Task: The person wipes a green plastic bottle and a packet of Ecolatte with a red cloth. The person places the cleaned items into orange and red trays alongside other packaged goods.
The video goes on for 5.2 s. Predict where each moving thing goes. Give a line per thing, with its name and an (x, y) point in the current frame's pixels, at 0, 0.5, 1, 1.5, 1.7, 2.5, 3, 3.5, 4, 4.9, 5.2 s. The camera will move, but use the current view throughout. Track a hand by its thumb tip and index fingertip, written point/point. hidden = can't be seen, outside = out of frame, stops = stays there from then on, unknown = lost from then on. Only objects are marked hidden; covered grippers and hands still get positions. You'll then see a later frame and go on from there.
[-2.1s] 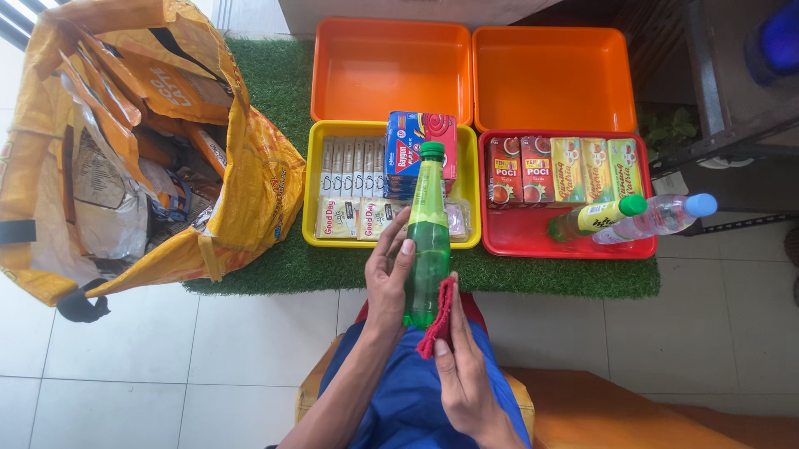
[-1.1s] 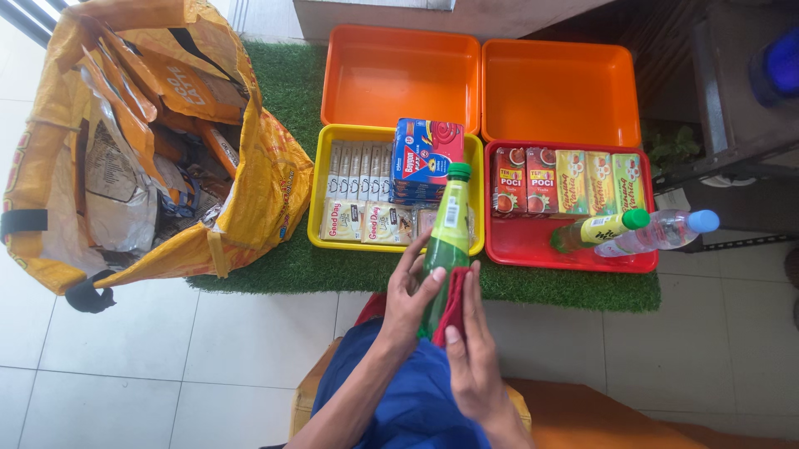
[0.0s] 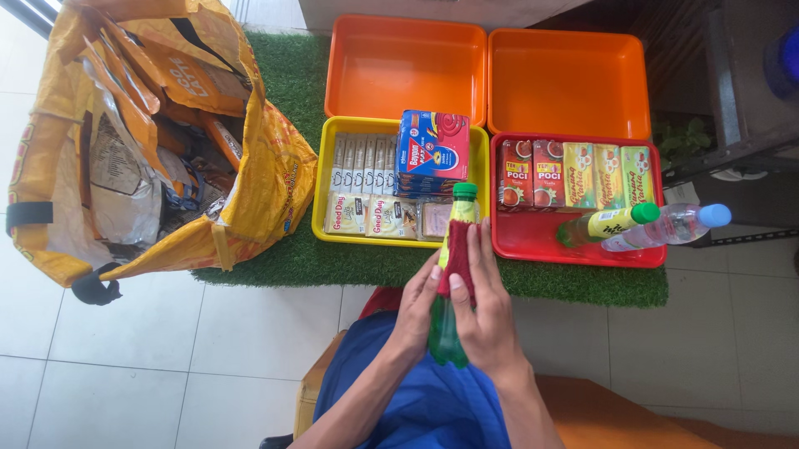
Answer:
green plastic bottle with yellow label: (453, 274) (434, 248) (455, 272) (436, 250) (444, 258) (449, 255) (441, 242) (474, 278) (484, 278) (481, 284) (477, 290)
red cloth: (456, 257) (440, 320) (464, 256) (447, 310) (452, 282) (457, 281) (444, 306) (487, 254) (508, 269) (498, 285) (498, 273)
left hand: (437, 269)/(454, 245) (409, 243)/(419, 219) (439, 270)/(448, 240) (412, 247)/(420, 221) (441, 270)/(430, 232) (432, 265)/(438, 232) (432, 256)/(421, 215) (467, 301)/(462, 248) (484, 316)/(474, 251) (474, 322)/(478, 258) (472, 324)/(471, 261)
right hand: (456, 277)/(476, 226) (439, 346)/(459, 288) (467, 275)/(481, 226) (450, 330)/(464, 276) (458, 301)/(470, 250) (461, 294)/(477, 243) (450, 322)/(463, 268) (492, 266)/(510, 219) (503, 283)/(512, 243) (506, 270)/(499, 235) (510, 255)/(495, 227)

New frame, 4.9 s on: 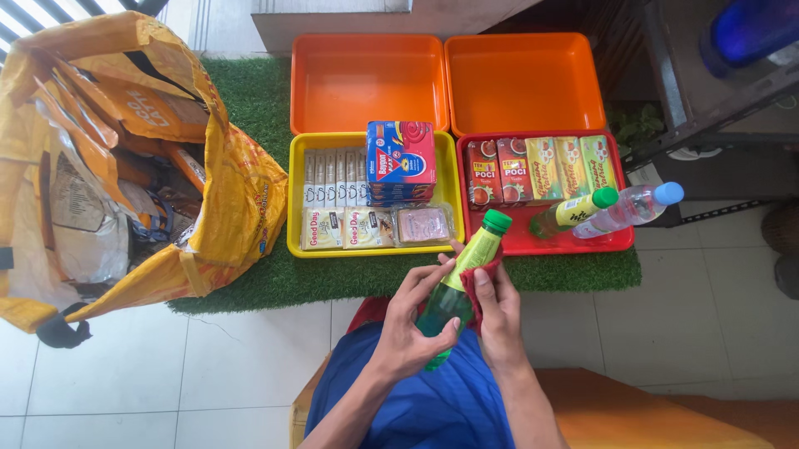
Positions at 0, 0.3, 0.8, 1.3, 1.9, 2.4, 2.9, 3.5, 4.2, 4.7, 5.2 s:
green plastic bottle with yellow label: (458, 288) (456, 294) (441, 284) (449, 325) (452, 295) (450, 324) (445, 337) (441, 323) (446, 271) (438, 276) (410, 260)
red cloth: (476, 287) (475, 276) (453, 307) (488, 298) (469, 286) (481, 301) (502, 275) (494, 274) (453, 292) (443, 298) (423, 344)
left hand: (455, 326)/(453, 263) (453, 328)/(448, 267) (438, 318)/(430, 258) (420, 320)/(455, 291) (460, 336)/(444, 285) (432, 334)/(451, 292) (427, 340)/(456, 301) (438, 351)/(446, 290) (440, 280)/(435, 236) (434, 284)/(428, 245) (384, 263)/(393, 232)
right hand: (481, 272)/(472, 239) (484, 257)/(469, 232) (455, 286)/(450, 261) (505, 261)/(461, 248) (478, 252)/(461, 246) (496, 269)/(460, 256) (509, 256)/(468, 258) (485, 260)/(483, 266) (454, 296)/(466, 238) (443, 301)/(466, 241) (427, 345)/(438, 283)

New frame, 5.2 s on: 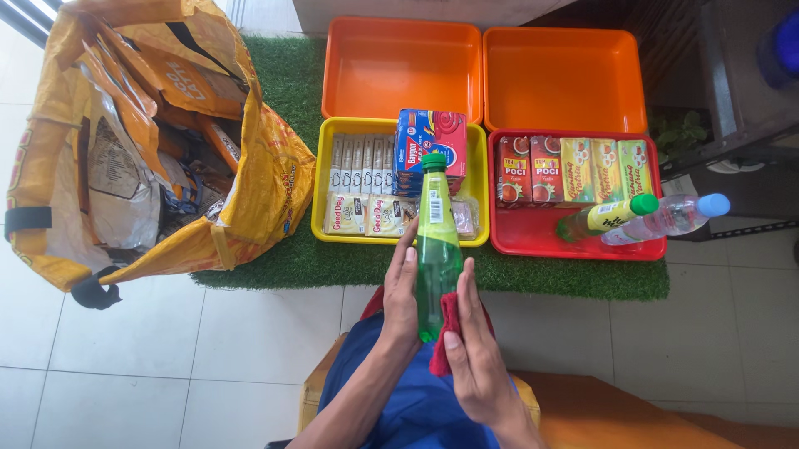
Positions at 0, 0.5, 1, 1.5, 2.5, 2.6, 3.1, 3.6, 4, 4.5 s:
green plastic bottle with yellow label: (437, 247) (453, 252) (463, 267) (455, 248) (460, 257) (448, 247) (459, 255) (443, 238) (457, 262) (449, 246)
red cloth: (446, 332) (466, 297) (470, 282) (457, 301) (466, 274) (457, 293) (465, 280) (444, 323) (462, 277) (453, 303)
left hand: (410, 248)/(420, 218) (439, 263)/(436, 225) (455, 280)/(454, 244) (448, 269)/(441, 235) (434, 264)/(448, 238) (421, 256)/(431, 228) (450, 275)/(447, 242) (432, 257)/(424, 222) (448, 277)/(447, 245) (426, 260)/(435, 237)
right hand: (450, 333)/(466, 273) (459, 300)/(481, 256) (474, 291)/(487, 242) (465, 313)/(480, 262) (469, 289)/(489, 235) (461, 307)/(482, 252) (471, 289)/(489, 238) (449, 332)/(468, 276) (468, 284)/(488, 233) (461, 312)/(478, 257)

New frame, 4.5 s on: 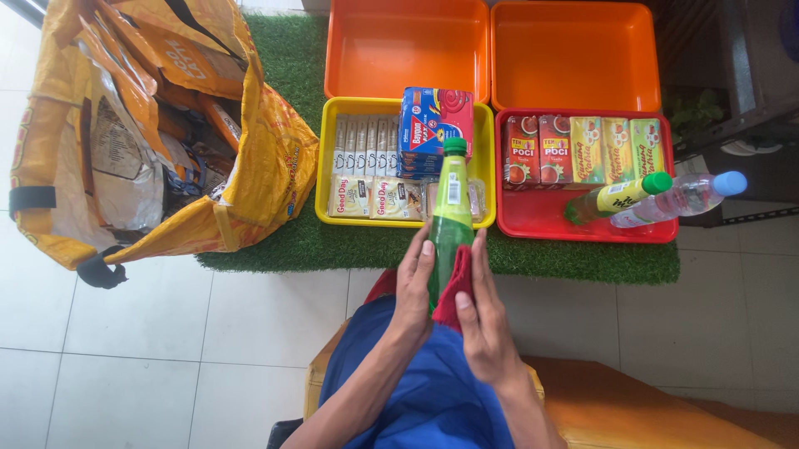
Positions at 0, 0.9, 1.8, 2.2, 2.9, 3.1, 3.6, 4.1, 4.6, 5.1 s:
green plastic bottle with yellow label: (451, 228) (449, 222) (430, 218) (418, 227) (420, 229) (423, 230) (421, 225) (411, 225) (407, 227) (414, 234)
red cloth: (454, 286) (460, 287) (488, 287) (496, 261) (490, 275) (490, 278) (482, 281) (470, 286) (462, 285) (448, 292)
left hand: (428, 242)/(437, 220) (434, 242)/(438, 215) (420, 229)/(418, 206) (410, 230)/(407, 210) (408, 227)/(406, 212) (410, 228)/(408, 211) (396, 225)/(435, 205) (394, 225)/(427, 208) (391, 228)/(420, 210) (385, 226)/(423, 209)
right hand: (463, 294)/(480, 239) (468, 291)/(481, 238) (507, 279)/(487, 240) (496, 267)/(505, 237) (487, 278)/(500, 262) (488, 281)/(504, 265) (479, 284)/(496, 263) (472, 292)/(475, 264) (467, 289)/(472, 263) (448, 299)/(453, 273)

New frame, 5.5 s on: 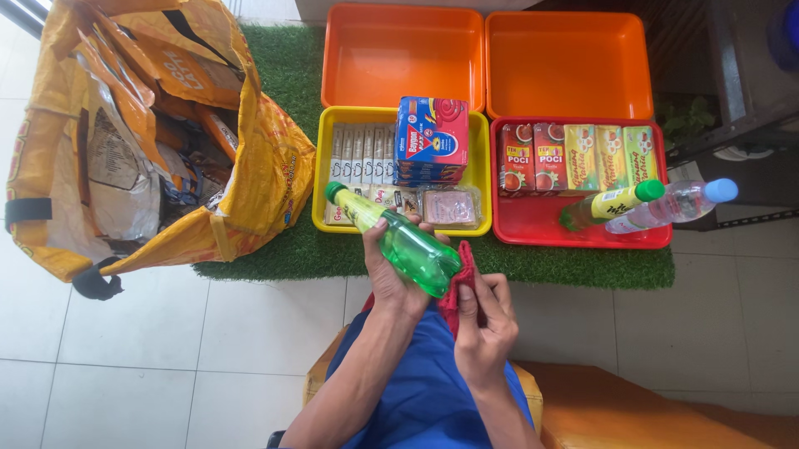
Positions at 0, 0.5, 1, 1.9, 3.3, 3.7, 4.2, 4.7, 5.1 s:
green plastic bottle with yellow label: (398, 239) (393, 239) (405, 224) (412, 227) (431, 240) (418, 234) (414, 236) (415, 235) (411, 242)
red cloth: (458, 284) (457, 286) (446, 306) (479, 268) (463, 294) (454, 291) (455, 293) (457, 292) (442, 298)
left hand: (381, 223)/(399, 214) (380, 225)/(391, 204) (375, 212)/(411, 200) (389, 229)/(406, 202) (400, 219)/(435, 217) (391, 224)/(417, 213) (388, 225)/(407, 210) (391, 221)/(408, 210) (387, 218)/(408, 218)
right hand: (462, 288)/(463, 268) (462, 288)/(460, 267) (453, 306)/(459, 282) (488, 261)/(482, 249) (470, 293)/(474, 266) (459, 289)/(462, 267) (466, 289)/(470, 264) (466, 291)/(472, 262) (446, 301)/(448, 271)

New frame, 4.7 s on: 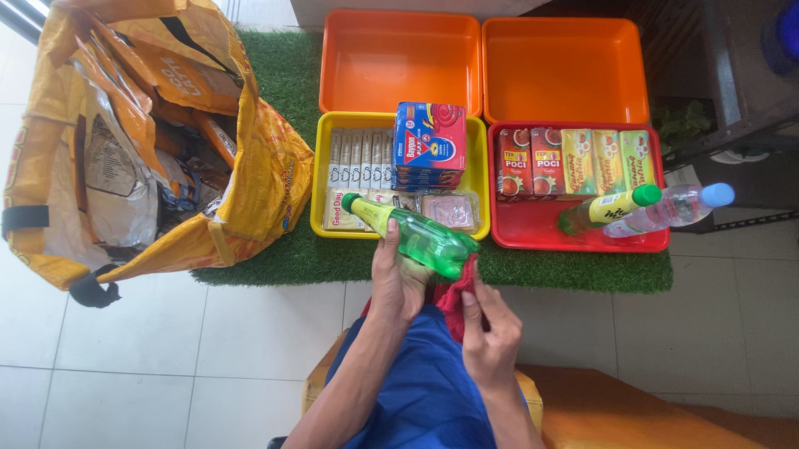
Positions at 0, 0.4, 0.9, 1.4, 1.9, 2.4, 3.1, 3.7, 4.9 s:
green plastic bottle with yellow label: (415, 236) (411, 243) (417, 252) (422, 255) (431, 261) (431, 264) (420, 255) (429, 245) (558, 192)
red cloth: (457, 293) (442, 299) (430, 303) (434, 300) (448, 304) (449, 304) (453, 304) (464, 309) (557, 250)
left hand: (390, 223)/(407, 211) (386, 220)/(408, 219) (390, 222)/(419, 229) (397, 224)/(425, 236) (418, 229)/(435, 242) (415, 233)/(436, 245) (394, 239)/(414, 228) (404, 229)/(423, 223) (564, 215)/(552, 178)
right hand: (466, 292)/(471, 263) (446, 302)/(448, 272) (434, 307)/(433, 277) (440, 307)/(438, 274) (455, 308)/(444, 276) (456, 309)/(446, 277) (462, 300)/(465, 268) (475, 304)/(475, 281) (543, 240)/(560, 214)

